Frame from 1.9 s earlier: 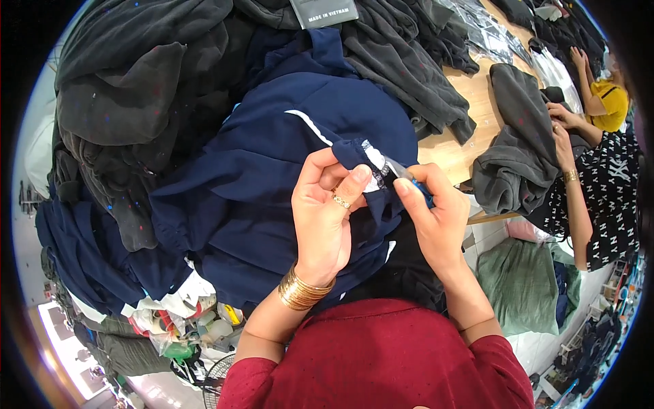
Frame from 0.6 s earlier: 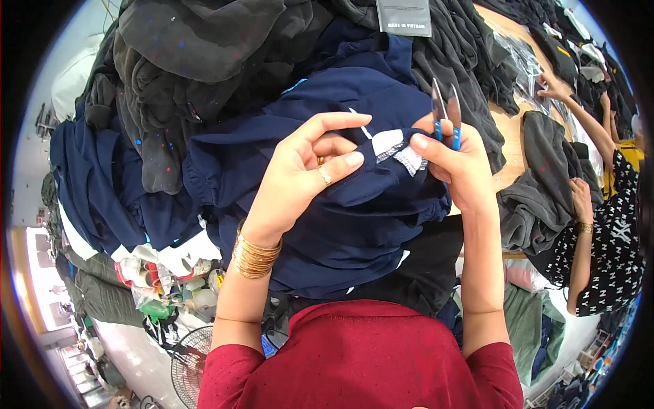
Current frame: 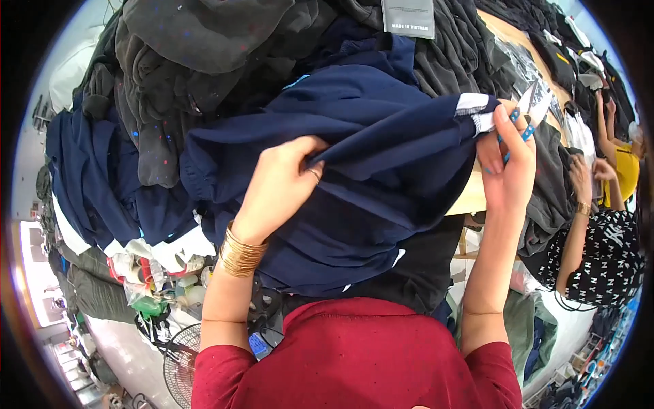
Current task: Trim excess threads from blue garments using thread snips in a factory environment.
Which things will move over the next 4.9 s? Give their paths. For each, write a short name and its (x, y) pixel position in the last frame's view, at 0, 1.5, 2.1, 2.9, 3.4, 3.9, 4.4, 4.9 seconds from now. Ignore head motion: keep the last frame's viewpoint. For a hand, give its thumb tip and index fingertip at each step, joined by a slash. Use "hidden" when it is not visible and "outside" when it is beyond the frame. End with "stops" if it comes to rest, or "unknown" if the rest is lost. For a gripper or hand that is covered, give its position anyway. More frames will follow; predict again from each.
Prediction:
navy blue shirt with white stripes: (353, 169) (325, 158) (328, 155) (331, 153) (333, 153) (333, 155) (331, 157) (329, 159)
blue-handled thread snips: (524, 121) (406, 234) (432, 215) (435, 191) (410, 203) (413, 204) (433, 210) (457, 200)
left hand: (329, 163)/(325, 151) (344, 176)/(357, 183) (358, 179)/(364, 166) (378, 192)/(370, 163) (381, 196)/(373, 167) stops
right hand: (491, 108)/(486, 106) (400, 215)/(391, 195) (400, 205)/(404, 191) (413, 201)/(423, 181) (393, 208)/(412, 197) (397, 204)/(415, 197) (396, 205)/(413, 178) (425, 190)/(432, 171)

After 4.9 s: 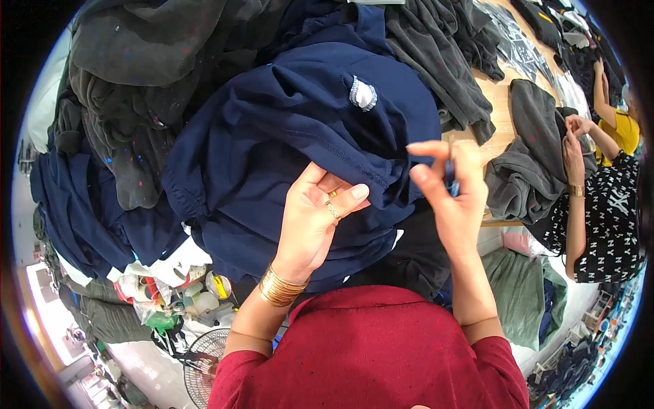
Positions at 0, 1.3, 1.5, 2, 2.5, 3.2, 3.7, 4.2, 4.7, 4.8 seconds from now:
navy blue shirt with white stripes: (301, 151) (308, 146) (308, 146) (310, 146) (311, 147) (308, 149) (329, 173) (326, 178) (309, 145) (303, 138)
blue-handled thread snips: (451, 179) (410, 187) (426, 187) (419, 191) (400, 188) (421, 217) (459, 133) (453, 135) (452, 139) (446, 145)
left hand: (365, 188)/(355, 157) (369, 192)/(356, 157) (364, 186)/(352, 150) (365, 185)/(354, 148) (371, 192)/(361, 158) (364, 182)/(352, 160) (348, 139)/(339, 147) (341, 146)/(332, 156) (345, 184)/(342, 186) (345, 178)/(343, 184)
right hand: (413, 171)/(419, 148) (392, 191)/(408, 181) (404, 189)/(418, 181) (394, 198)/(414, 178) (384, 195)/(405, 177) (394, 190)/(404, 176) (423, 137)/(427, 123) (417, 139)/(417, 126) (418, 134)/(420, 126) (417, 138)/(428, 117)

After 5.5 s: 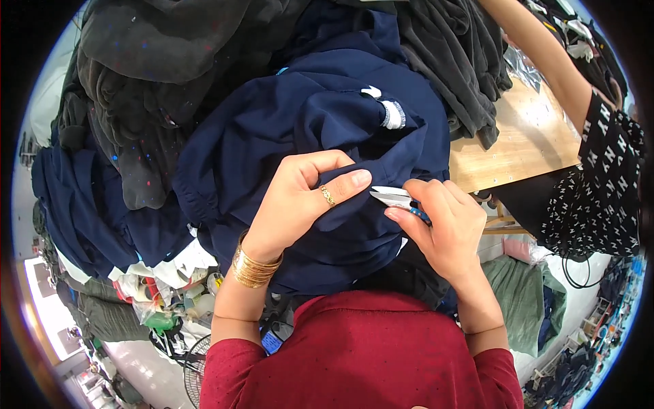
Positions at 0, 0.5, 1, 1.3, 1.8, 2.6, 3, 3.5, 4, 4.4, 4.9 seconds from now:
navy blue shirt with white stripes: (312, 145) (313, 147) (314, 148) (310, 146) (326, 154) (271, 196) (268, 100) (317, 138) (358, 132) (322, 140) (316, 157)
blue-handled thread snips: (405, 202) (412, 199) (409, 203) (406, 201) (431, 167) (372, 262) (611, 81) (465, 142) (491, 141) (446, 126) (393, 138)
left hand: (367, 176)/(364, 187) (364, 179)/(365, 185) (367, 184)/(360, 186) (363, 181)/(357, 184) (330, 204)/(335, 186) unknown
right hand: (391, 211)/(410, 192) (393, 207)/(414, 189) (394, 210)/(414, 194) (391, 206)/(412, 193) (411, 164)/(412, 167) (358, 269)/(359, 248) unknown

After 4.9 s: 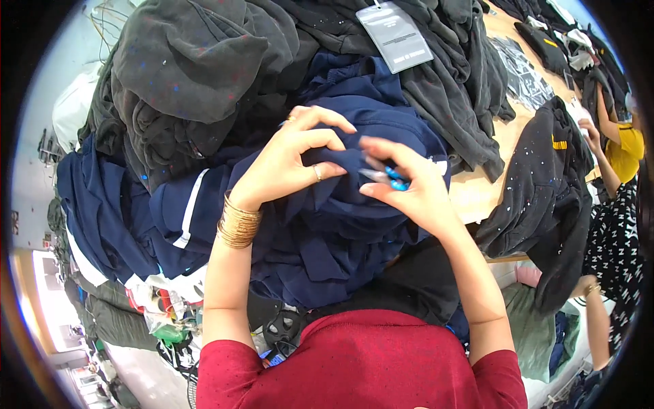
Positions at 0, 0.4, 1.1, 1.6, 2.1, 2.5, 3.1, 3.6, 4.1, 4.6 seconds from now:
navy blue shirt with white stripes: (322, 194) (319, 190) (293, 195) (300, 176) (293, 177) (290, 184) (296, 178) (298, 179) (300, 178) (304, 176)
blue-handled thread snips: (388, 177) (476, 176) (408, 213) (381, 188) (388, 193) (400, 215) (391, 224) stops
left hand: (335, 173)/(336, 152) (299, 169)/(294, 162) (275, 186)/(282, 170) (312, 200)/(288, 166) (337, 207)/(329, 195) (342, 208)/(335, 191) (344, 205)/(333, 199) (351, 210)/(339, 198) (355, 212)/(339, 200) (358, 211)/(338, 201)
right hand: (372, 187)/(375, 156) (450, 173)/(450, 172) (374, 209)/(368, 190) (352, 190)/(347, 172) (357, 194)/(360, 186) (379, 229)/(395, 202) (371, 233)/(390, 215) (373, 233)/(393, 213) (373, 231)/(391, 211) (375, 230)/(391, 218)

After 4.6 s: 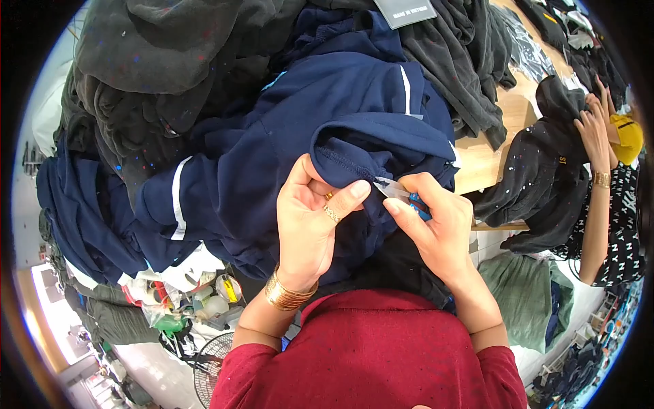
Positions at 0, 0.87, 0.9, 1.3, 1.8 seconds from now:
left hand: (364, 183)/(339, 171) (362, 188)/(347, 159) stops

